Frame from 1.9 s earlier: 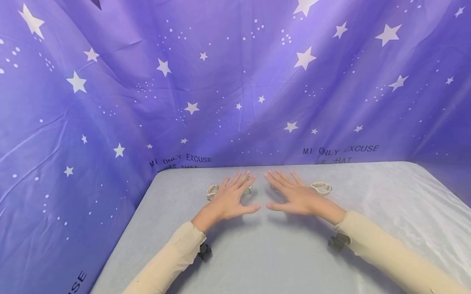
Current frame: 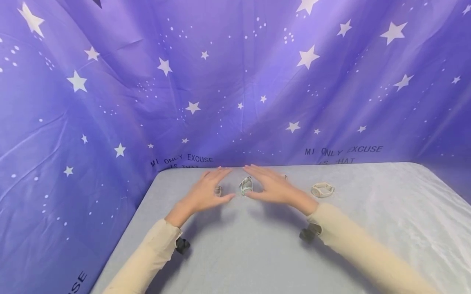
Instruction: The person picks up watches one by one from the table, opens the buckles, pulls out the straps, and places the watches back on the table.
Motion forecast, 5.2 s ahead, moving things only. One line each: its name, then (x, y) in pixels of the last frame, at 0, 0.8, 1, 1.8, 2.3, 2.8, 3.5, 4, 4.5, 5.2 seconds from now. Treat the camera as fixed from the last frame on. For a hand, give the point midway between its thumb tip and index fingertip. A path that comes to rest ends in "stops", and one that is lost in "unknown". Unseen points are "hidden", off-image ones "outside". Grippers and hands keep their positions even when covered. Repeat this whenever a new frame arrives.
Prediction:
cream wristwatch: (219, 190) (219, 190) (219, 190) (215, 190) (215, 189) (215, 189) (214, 179) (225, 168) (247, 177) (254, 185)
left hand: (236, 182) (210, 188) (209, 189) (212, 192) (214, 192) (214, 191) (213, 182) (224, 172) (248, 181) (255, 189)
right hand: (247, 180) (224, 185) (222, 189) (221, 190) (221, 190) (221, 190) (220, 181) (234, 169) (257, 180) (265, 188)

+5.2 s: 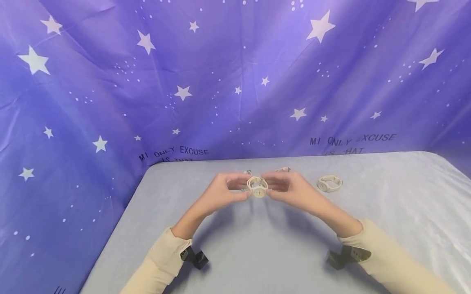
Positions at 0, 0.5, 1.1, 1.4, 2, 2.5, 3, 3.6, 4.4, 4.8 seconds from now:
cream wristwatch: (258, 187) (258, 188) (260, 189) (259, 193) (262, 200) stops
left hand: (257, 188) (256, 189) (258, 188) (258, 190) (262, 199) stops
right hand: (268, 186) (268, 187) (270, 188) (269, 193) (268, 193) (268, 196) (268, 198) (271, 198) (266, 198) (269, 195)

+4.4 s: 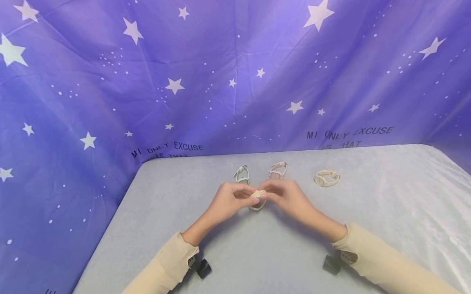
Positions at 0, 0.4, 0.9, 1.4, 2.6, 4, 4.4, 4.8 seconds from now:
right hand: (263, 194) (265, 192) (261, 195) (262, 195) (261, 194) (266, 184) (264, 186) (262, 188)

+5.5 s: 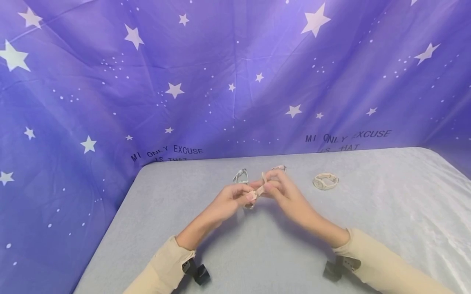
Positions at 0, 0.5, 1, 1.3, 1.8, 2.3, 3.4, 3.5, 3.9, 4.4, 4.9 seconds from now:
right hand: (266, 184) (268, 183) (270, 181) (269, 181) (266, 184) (267, 183) (266, 183) (266, 184) (264, 183) (258, 193) (261, 196)

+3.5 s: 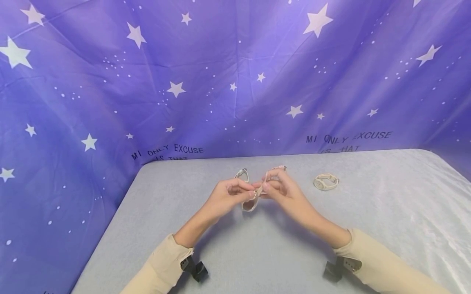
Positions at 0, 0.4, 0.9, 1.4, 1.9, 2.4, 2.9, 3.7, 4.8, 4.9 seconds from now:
left hand: (258, 194) (258, 194) (257, 193) (258, 193) (256, 190) (259, 194) (257, 192) (251, 186) (247, 182) (247, 181)
right hand: (266, 183) (265, 183) (258, 193) (261, 196) (263, 198) (260, 196) (263, 195) (267, 192) (268, 187) (268, 186)

